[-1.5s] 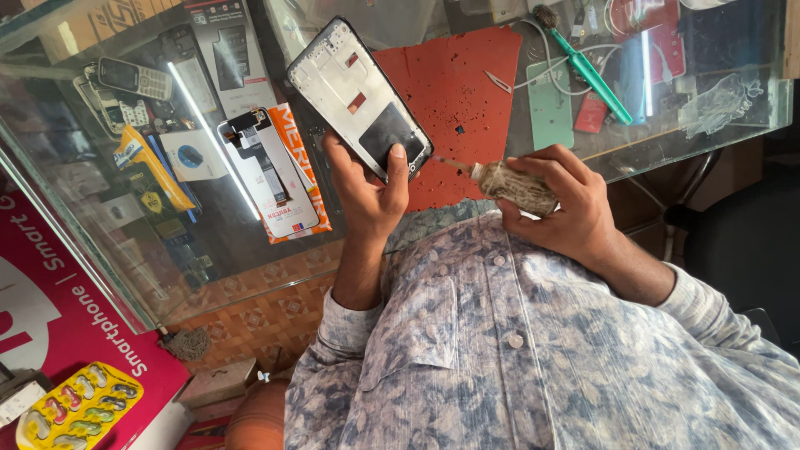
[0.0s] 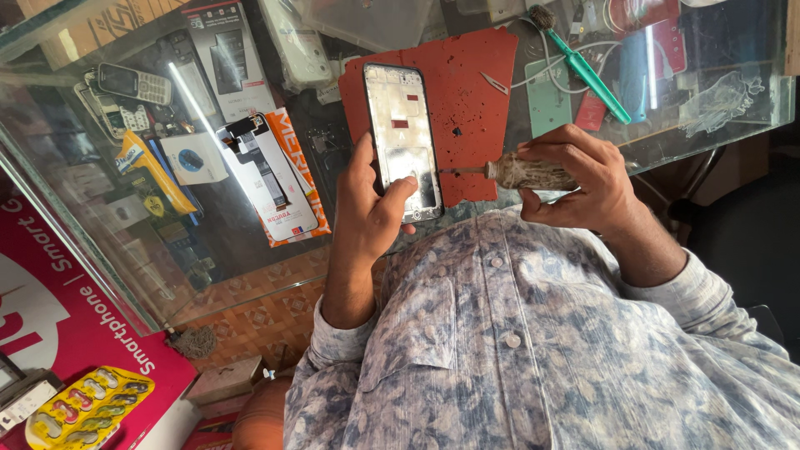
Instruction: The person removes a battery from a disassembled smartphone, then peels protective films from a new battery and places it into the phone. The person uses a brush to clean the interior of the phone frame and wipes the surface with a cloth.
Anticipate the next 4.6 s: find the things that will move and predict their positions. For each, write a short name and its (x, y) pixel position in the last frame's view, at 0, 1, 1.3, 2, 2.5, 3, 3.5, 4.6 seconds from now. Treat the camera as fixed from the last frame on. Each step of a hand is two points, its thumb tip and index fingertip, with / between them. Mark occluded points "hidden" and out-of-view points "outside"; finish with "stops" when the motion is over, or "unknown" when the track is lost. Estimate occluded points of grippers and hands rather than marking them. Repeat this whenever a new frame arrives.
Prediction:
smartphone frame: (402, 140) (386, 126) (379, 116) stops
screwdriver with worn beige handle: (525, 172) (748, 14) stops
small metal scalpel blade: (495, 84) (495, 84) (479, 80) (389, 62) hidden hidden hidden hidden
left hand: (410, 176)/(404, 138) (406, 165)/(366, 120) (404, 164)/(358, 123) (408, 165)/(362, 112) (406, 163)/(361, 108) (406, 163)/(362, 107) (407, 162)/(363, 108) (405, 159)/(362, 117)
right hand: (524, 188)/(525, 152) (703, 57)/(721, 64) (491, 91)/(495, 79) (403, 67)/(406, 59) (389, 61)/(393, 51) (392, 68)/(394, 58) (403, 118)/(415, 108) (437, 162)/(441, 152)

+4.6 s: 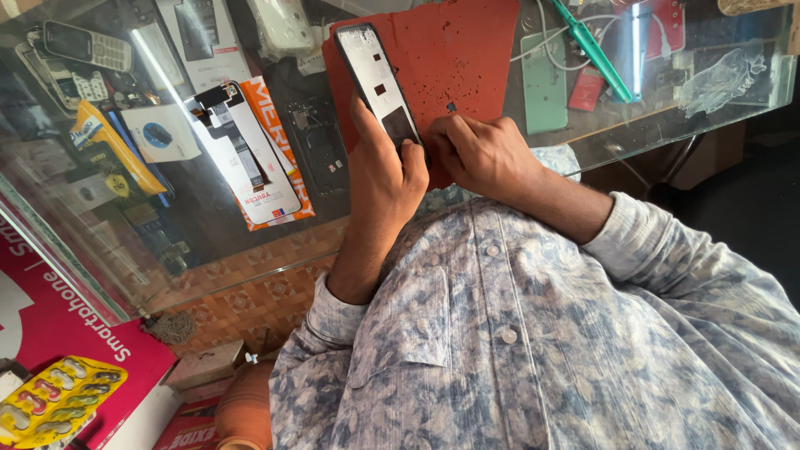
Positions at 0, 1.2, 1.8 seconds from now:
right hand: (438, 146)/(442, 135) (388, 37)/(392, 29) (385, 49)/(397, 41)

